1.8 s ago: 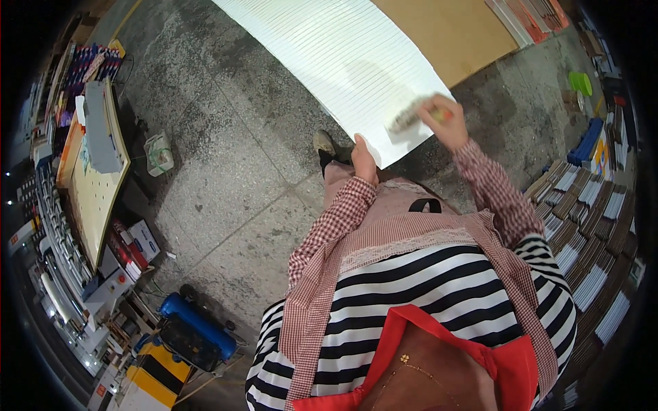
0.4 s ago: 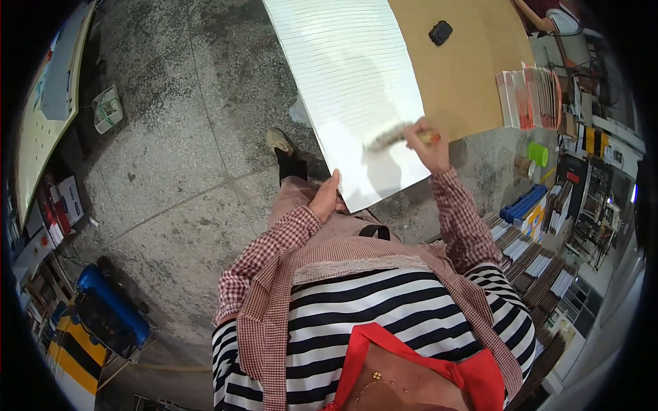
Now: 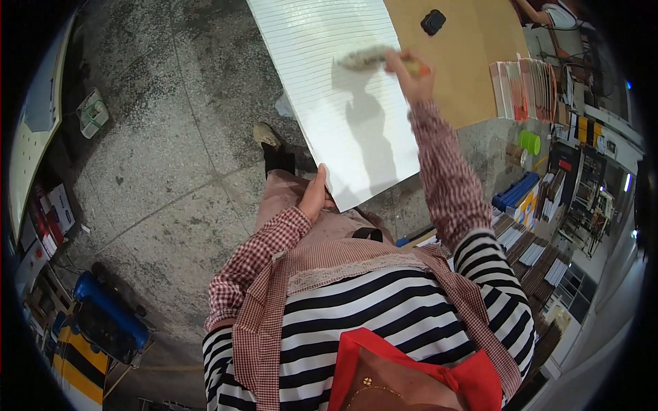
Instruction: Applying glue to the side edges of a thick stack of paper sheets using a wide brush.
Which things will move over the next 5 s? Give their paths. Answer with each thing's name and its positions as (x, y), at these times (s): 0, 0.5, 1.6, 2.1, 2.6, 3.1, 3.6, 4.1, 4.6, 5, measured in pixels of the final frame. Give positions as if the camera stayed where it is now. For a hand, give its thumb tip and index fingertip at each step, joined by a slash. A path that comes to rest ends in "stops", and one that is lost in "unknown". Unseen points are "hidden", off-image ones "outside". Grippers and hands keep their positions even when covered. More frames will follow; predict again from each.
wide glue brush: (378, 59) (394, 74) (340, 45) (336, 54) (350, 76) (359, 101) (369, 128) (407, 64) (400, 93) (396, 83)
right hand: (387, 56)/(391, 60) (411, 79)/(410, 84) (347, 47)/(356, 49) (342, 59)/(350, 60) (355, 84)/(362, 85) (365, 110)/(372, 110) (373, 135)/(380, 135) (423, 63)/(422, 68) (410, 85)/(413, 92) (408, 76)/(409, 82)

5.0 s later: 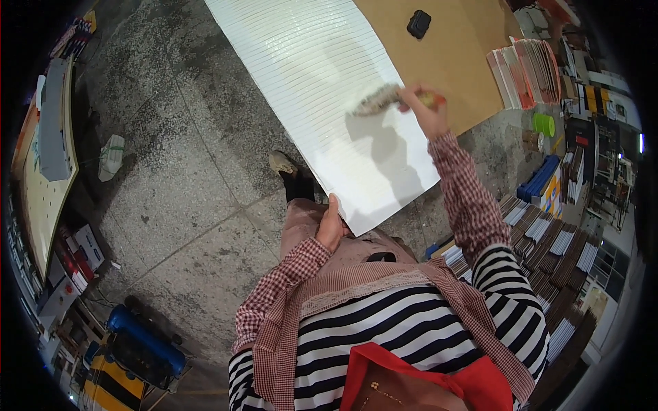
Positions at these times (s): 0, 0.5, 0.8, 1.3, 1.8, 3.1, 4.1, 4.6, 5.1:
wide glue brush: (391, 99) (399, 120) (378, 52) (388, 76) (405, 117) (412, 143) (374, 164) (376, 170) (384, 180)
left hand: (330, 193)/(353, 199) (332, 195)/(349, 196) (333, 195)/(348, 198) (334, 195)/(351, 199) (331, 193)/(349, 196) (331, 190)/(342, 188) (331, 190)/(346, 190) (337, 193)/(354, 195) (337, 195)/(355, 199)
right hand: (401, 90)/(403, 95) (409, 108)/(413, 115) (391, 47)/(391, 53) (398, 63)/(399, 69) (416, 107)/(419, 113) (424, 135)/(426, 140) (380, 166)/(384, 166) (383, 175)/(387, 174) (390, 187)/(395, 185)

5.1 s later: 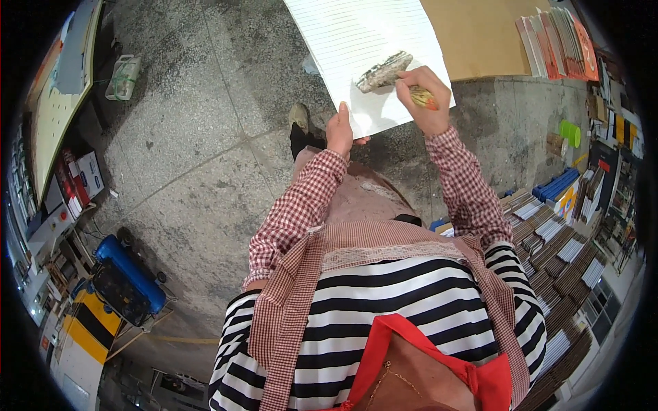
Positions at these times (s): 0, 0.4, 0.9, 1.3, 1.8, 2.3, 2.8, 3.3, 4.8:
wide glue brush: (393, 77) (413, 106) (419, 111) (423, 116) (414, 69) (387, 52) (413, 81) (459, 115) (449, 120)
right hand: (399, 87)/(404, 84) (424, 118)/(428, 117) (430, 124)/(434, 124) (436, 128)/(440, 130) (425, 78)/(430, 81) (392, 58)/(397, 60) (423, 89)/(428, 92) (482, 122)/(480, 115) (467, 124)/(462, 124)

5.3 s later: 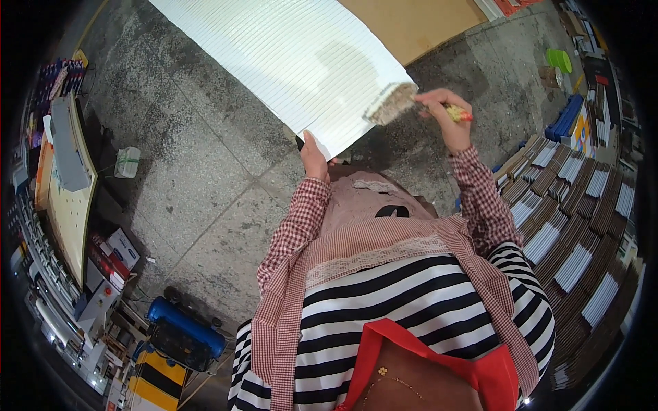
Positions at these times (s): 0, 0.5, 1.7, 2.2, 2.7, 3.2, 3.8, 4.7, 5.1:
wide glue brush: (405, 103) (419, 123) (386, 133) (404, 145) (415, 132) (433, 134) (426, 113) (421, 137) (401, 106)
left hand: (305, 130)/(325, 137) (302, 132)/(324, 138) (302, 131)/(322, 137) (305, 133)/(323, 142) (302, 133)/(321, 145) (304, 132)/(322, 145) (301, 134)/(320, 144) (306, 135)/(322, 147) (292, 155)/(298, 161)
right hand: (427, 102)/(422, 103) (443, 127)/(437, 126) (402, 153)/(403, 151) (421, 157)/(419, 157) (430, 137)/(427, 137) (458, 144)/(453, 138) (439, 121)/(431, 116) (430, 141)/(428, 139) (419, 118)/(417, 116)

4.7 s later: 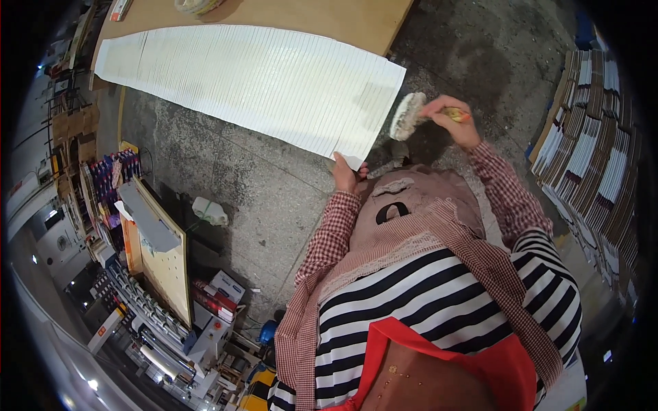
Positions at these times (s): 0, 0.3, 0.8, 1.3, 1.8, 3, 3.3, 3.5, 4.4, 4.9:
wide glue brush: (421, 115) (383, 98) (365, 89) (369, 94) (375, 100) (226, 87) (232, 93) (247, 104) (377, 152) (365, 132)
left hand: (335, 151)/(356, 155) (329, 173)/(341, 174) (296, 278)/(298, 281) (271, 280)/(275, 283) (263, 268)/(267, 271) (168, 193)/(171, 199) (162, 176)/(164, 182) (158, 169)/(160, 176) (308, 174)/(319, 172) (352, 158)/(363, 165)
right hand: (431, 115)/(428, 115) (404, 100)/(400, 99) (378, 87)/(374, 87) (383, 92)/(380, 92) (401, 98)/(400, 101) (242, 87)/(237, 90) (251, 99)/(246, 100) (265, 115)/(260, 113) (391, 180)/(391, 176) (373, 147)/(376, 146)

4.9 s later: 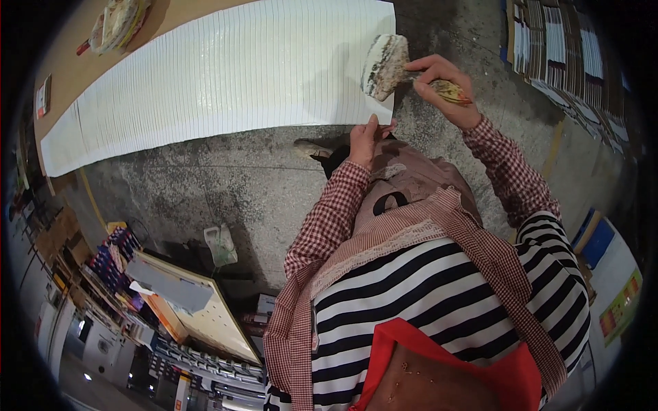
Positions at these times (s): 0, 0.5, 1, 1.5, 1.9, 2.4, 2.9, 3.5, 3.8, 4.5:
wide glue brush: (401, 74) (416, 82) (415, 82) (408, 82) (424, 80) (436, 52) (271, 25) (111, 127) (95, 105) (192, 79)
left hand: (374, 114)/(385, 118) (369, 112)/(382, 121) (369, 114)/(380, 118) (368, 112)/(381, 118) (371, 113)/(385, 121) (368, 115)/(375, 121) (243, 200)/(248, 195) (218, 219)/(225, 216) (184, 224)/(190, 223) (88, 77)/(88, 70)
right hand: (418, 87)/(420, 85) (428, 96)/(430, 95) (425, 98)/(428, 95) (425, 96)/(427, 94) (440, 95)/(443, 92) (457, 60)/(459, 60) (303, 6)/(295, 5) (107, 115)/(110, 115) (94, 95)/(93, 94) (219, 155)/(217, 143)

